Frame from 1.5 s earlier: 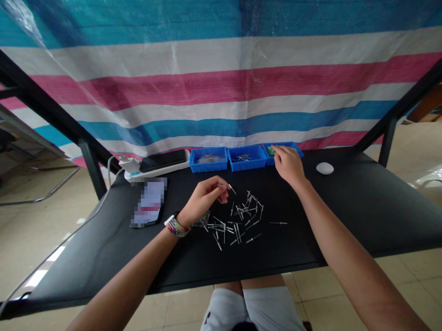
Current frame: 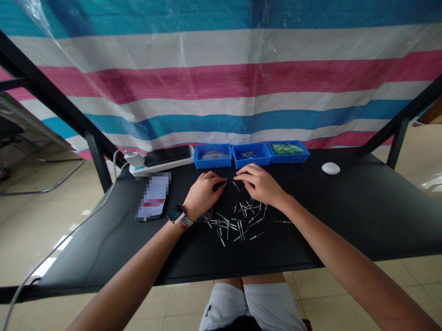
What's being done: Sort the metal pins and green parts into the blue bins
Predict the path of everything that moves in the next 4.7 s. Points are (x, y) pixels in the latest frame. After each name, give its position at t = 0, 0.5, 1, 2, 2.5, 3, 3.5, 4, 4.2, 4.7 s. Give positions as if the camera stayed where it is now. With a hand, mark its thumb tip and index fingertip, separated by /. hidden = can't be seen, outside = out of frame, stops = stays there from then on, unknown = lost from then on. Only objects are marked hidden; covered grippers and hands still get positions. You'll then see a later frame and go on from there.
metal pin: hidden (228, 180) (232, 179) (235, 178) (256, 157) hidden hidden hidden hidden hidden
left hand: (223, 186)/(228, 182) (221, 183)/(224, 183) (228, 182)/(227, 181) (229, 183)/(228, 183) (225, 181)/(226, 180) (221, 176)/(221, 176) (224, 177)/(222, 177) (229, 179)/(227, 190) (231, 180)/(227, 189) (232, 182)/(227, 181)
right hand: (246, 179)/(231, 179) (236, 184)/(227, 181) (234, 179)/(236, 178) (240, 175)/(243, 174) (265, 159)/(260, 159) (212, 240)/(211, 236) (218, 221)/(219, 227) (234, 184)/(235, 184) (234, 183)/(237, 182) (237, 180)/(241, 180)

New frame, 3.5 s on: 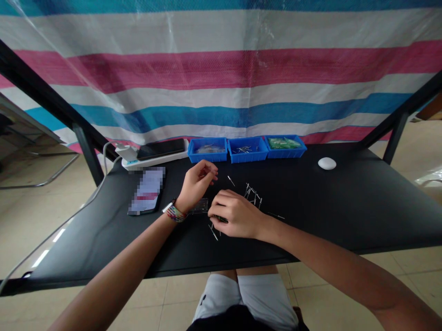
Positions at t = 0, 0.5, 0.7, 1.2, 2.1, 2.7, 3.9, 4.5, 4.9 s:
metal pin: (231, 180) (231, 180) (231, 180) (231, 180) (231, 180) (231, 180) (226, 174) (228, 173) (248, 148)
left hand: (218, 171)/(217, 172) (223, 173)/(222, 185) (225, 175)/(221, 184) (226, 176)/(221, 176) (224, 175)/(221, 177) (224, 180)/(224, 179) (223, 174)/(222, 182) (225, 176)/(221, 177) (223, 179)/(223, 177)
right hand: (212, 216)/(213, 221) (228, 179)/(230, 179) (228, 178)/(231, 177) (231, 175)/(236, 175) (233, 172)/(236, 172) (250, 159)/(245, 160) (231, 176)/(231, 177) (230, 173)/(235, 173) (253, 150)/(254, 150)

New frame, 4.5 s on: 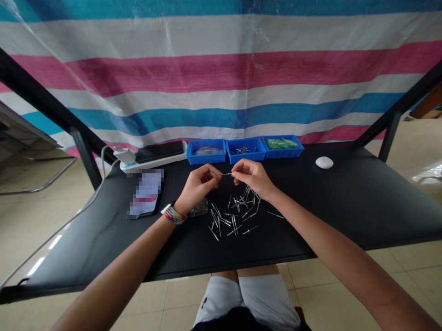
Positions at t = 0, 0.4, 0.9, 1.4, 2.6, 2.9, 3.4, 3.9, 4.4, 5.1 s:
metal pin: (227, 174) (247, 149) hidden hidden hidden hidden hidden hidden hidden hidden
metal pin: hidden hidden (246, 189) (246, 189) (227, 178) (227, 178) (227, 176) (228, 176) (241, 149) hidden
right hand: (229, 174)/(234, 174) (252, 150)/(252, 151) (249, 183)/(244, 183) (249, 188)/(248, 189) (230, 179)/(231, 176) (230, 177)/(234, 176) (230, 178)/(234, 176) (231, 175)/(235, 174) (247, 153)/(249, 151) (248, 186)/(251, 186)

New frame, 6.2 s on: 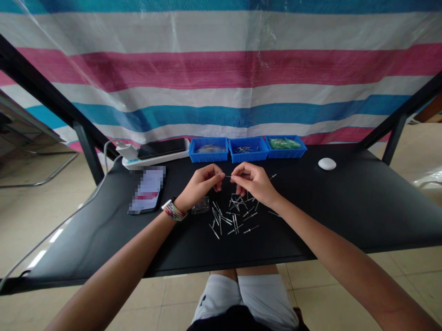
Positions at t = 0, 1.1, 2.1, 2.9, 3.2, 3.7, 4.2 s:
metal pin: hidden hidden hidden (248, 191) (248, 191) (248, 191) (232, 182)
right hand: (230, 177)/(235, 177) (234, 173)/(237, 173) (234, 174)/(235, 174) (262, 153)/(257, 149) (252, 180)/(244, 181) (256, 189)/(252, 190) (237, 185)/(240, 183)

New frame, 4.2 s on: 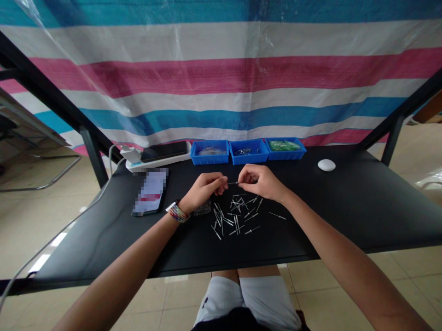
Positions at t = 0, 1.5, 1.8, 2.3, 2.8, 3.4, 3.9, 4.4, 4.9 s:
metal pin: (233, 183) (232, 177) (231, 175) (250, 150) hidden hidden hidden hidden hidden
metal pin: (240, 195) (240, 195) (240, 195) (240, 195) (239, 195) (232, 181) (231, 177) stops
left hand: (230, 178)/(227, 190) (227, 177)/(224, 183) (228, 178)/(223, 180) (230, 181)/(226, 182) (233, 196)/(233, 194) (228, 185)/(228, 184) (227, 180)/(226, 183) (228, 180)/(226, 183) (228, 179)/(224, 179)
right hand: (238, 187)/(240, 185) (235, 178)/(239, 174) (236, 175)/(237, 174) (255, 156)/(256, 154) (257, 160)/(254, 160) (238, 177)/(236, 177) (236, 179)/(236, 174) (236, 178)/(235, 173) (238, 173)/(238, 172)

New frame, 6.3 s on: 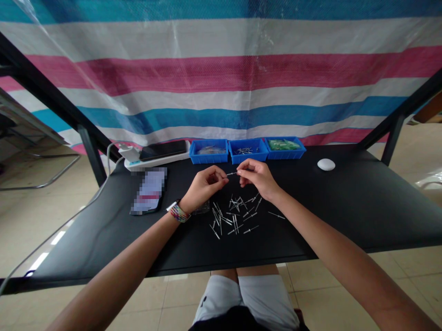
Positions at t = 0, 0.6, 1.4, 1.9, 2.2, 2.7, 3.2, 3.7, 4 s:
metal pin: hidden hidden (230, 201) (228, 178) (227, 178) (228, 175) stops
left hand: (230, 181)/(227, 181) (228, 195)/(236, 196) (222, 200)/(226, 200) (226, 182)/(222, 181) (227, 181)/(222, 179) (226, 175)/(223, 183) (227, 178)/(222, 180) stops
right hand: (236, 171)/(239, 170) (258, 152)/(256, 151) (255, 155)/(253, 151) (233, 175)/(232, 175) (230, 179)/(231, 178) (233, 175)/(234, 175) (232, 174)/(234, 173) (232, 174)/(236, 174) (232, 174)/(238, 174)

